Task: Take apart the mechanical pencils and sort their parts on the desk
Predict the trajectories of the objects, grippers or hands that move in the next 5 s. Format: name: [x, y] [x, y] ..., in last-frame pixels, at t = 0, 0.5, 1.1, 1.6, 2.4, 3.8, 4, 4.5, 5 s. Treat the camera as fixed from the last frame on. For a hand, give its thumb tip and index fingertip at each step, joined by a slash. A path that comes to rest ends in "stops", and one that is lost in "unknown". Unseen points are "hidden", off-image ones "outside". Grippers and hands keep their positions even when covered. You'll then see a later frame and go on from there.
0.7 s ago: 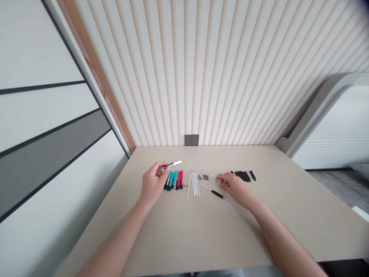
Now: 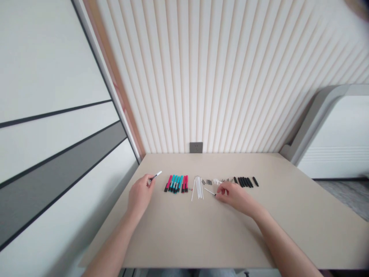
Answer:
white pencil barrel with black clip: [155, 176] [161, 184] stops
black pencil grip section: [217, 195] [216, 191] hidden hidden [218, 193] [205, 193] [205, 192] [218, 187] [225, 184]
thin white lead tube: [209, 191] [209, 187] [197, 196] [194, 196] [194, 184] hidden hidden hidden hidden
left hand: [154, 179]/[154, 179] [160, 188]/[159, 188] [194, 201]/[195, 200] [190, 201]/[190, 203] [193, 192]/[193, 195] [201, 198]/[200, 198] [201, 198]/[201, 198] [200, 196]/[200, 199] [206, 181]/[205, 185]
right hand: [219, 195]/[220, 195] [217, 194]/[214, 195] [203, 202]/[197, 201] [211, 195]/[207, 195] [215, 193]/[211, 194] [209, 195]/[205, 190] [209, 193]/[208, 183] [220, 183]/[216, 178] [227, 178]/[223, 174]

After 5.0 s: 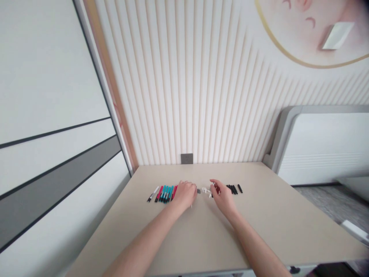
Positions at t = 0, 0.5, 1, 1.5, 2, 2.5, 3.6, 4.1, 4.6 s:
black pencil grip section: [212, 192] [212, 193] [194, 196] [192, 202] [201, 214] [198, 208] [199, 207] [199, 208] [200, 210]
metal pencil tip: hidden hidden hidden [197, 203] [206, 214] [203, 209] [213, 192] stops
left hand: [196, 190]/[195, 194] [198, 192]/[196, 194] [196, 204]/[196, 200] [194, 204]/[196, 207] [204, 217]/[205, 220] [200, 213]/[203, 216] [203, 213]/[203, 209] [202, 212]/[202, 206] [203, 216]/[203, 209]
right hand: [213, 186]/[210, 182] [212, 186]/[209, 182] [198, 193]/[200, 196] [198, 202]/[202, 205] [204, 209]/[211, 222] [203, 207]/[203, 210] [216, 194]/[214, 194] stops

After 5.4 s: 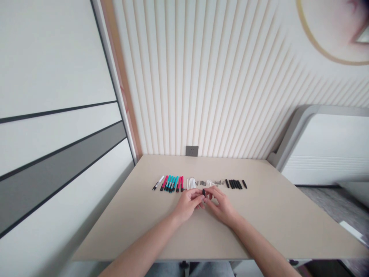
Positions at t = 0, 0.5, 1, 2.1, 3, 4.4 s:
black pencil grip section: [204, 193] [209, 191] [252, 183] [246, 183] stops
pink mechanical pencil: [164, 183] [164, 183] [164, 183] [178, 182] [194, 193] [197, 183]
left hand: [205, 197]/[207, 196] [201, 192]/[203, 190] [162, 178]/[163, 180] [179, 184]/[181, 183] [188, 195]/[190, 192] [179, 184]/[181, 181]
right hand: [206, 199]/[203, 192] [211, 194]/[207, 188] [249, 181]/[249, 181] [223, 183]/[219, 179] [199, 196]/[195, 192] [201, 183]/[200, 183]

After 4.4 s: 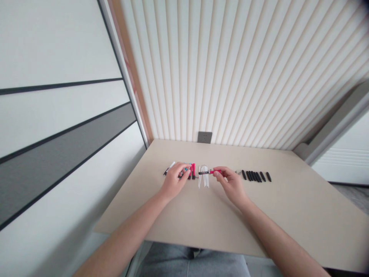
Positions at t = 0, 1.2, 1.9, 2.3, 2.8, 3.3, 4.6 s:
pink mechanical pencil: [210, 172] [190, 164] [203, 185] [204, 185] [201, 182] [197, 180] [205, 177]
left hand: [190, 172]/[192, 169] [190, 170]/[192, 168] [197, 185]/[203, 183] [199, 187]/[201, 183] [202, 184]/[204, 184] [198, 180]/[199, 180] [198, 177]/[196, 177]
right hand: [215, 173]/[213, 172] [199, 174]/[198, 176] [212, 188]/[208, 186] [214, 190]/[209, 189] [211, 192]/[207, 192] [212, 191]/[208, 190] [216, 179]/[216, 177]

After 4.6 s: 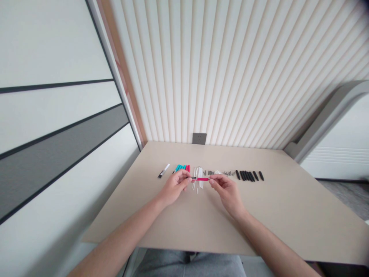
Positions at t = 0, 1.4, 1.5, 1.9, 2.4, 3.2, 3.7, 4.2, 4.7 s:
pink mechanical pencil: [199, 178] [190, 172] [190, 175] [201, 179] [202, 176] [207, 176] [202, 179] [208, 175] [200, 181]
left hand: [193, 179]/[191, 179] [191, 178]/[194, 180] [192, 180]/[194, 179] [198, 186]/[199, 186] [197, 184]/[200, 175] [197, 188]/[199, 182] [198, 186]/[201, 180] [200, 188]/[201, 176] [197, 184]/[198, 181]
right hand: [211, 181]/[210, 179] [200, 192]/[197, 194] [202, 188]/[198, 190] [206, 178]/[204, 174] [210, 174]/[206, 173] [214, 175]/[210, 177] [209, 178]/[207, 183] [213, 177]/[211, 174] [205, 183]/[202, 184]

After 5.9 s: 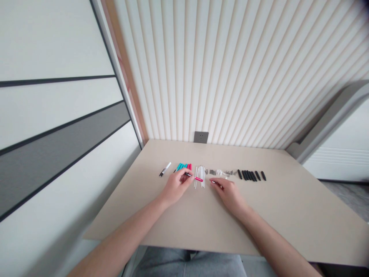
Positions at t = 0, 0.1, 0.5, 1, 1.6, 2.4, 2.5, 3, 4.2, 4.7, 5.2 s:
pink mechanical pencil: [194, 178] [194, 178] [196, 177] [197, 186] [197, 188] [197, 188] [197, 188] [197, 186] [189, 177] [191, 176] [197, 175]
left hand: [194, 178]/[193, 177] [194, 178]/[193, 177] [194, 179]/[193, 177] [197, 181]/[196, 183] [202, 193]/[201, 192] [201, 192]/[202, 193] [202, 192]/[202, 192] [203, 190]/[200, 194] [188, 169]/[185, 170] [188, 168]/[185, 168] [192, 172]/[189, 173]
right hand: [212, 184]/[208, 183] [212, 184]/[209, 184] [214, 180]/[211, 178] [218, 176]/[214, 177] [208, 186]/[204, 184] [206, 188]/[202, 188] [206, 188]/[202, 187] [204, 185]/[200, 185] [217, 178]/[215, 179] [202, 183]/[199, 185] [207, 179]/[202, 178]

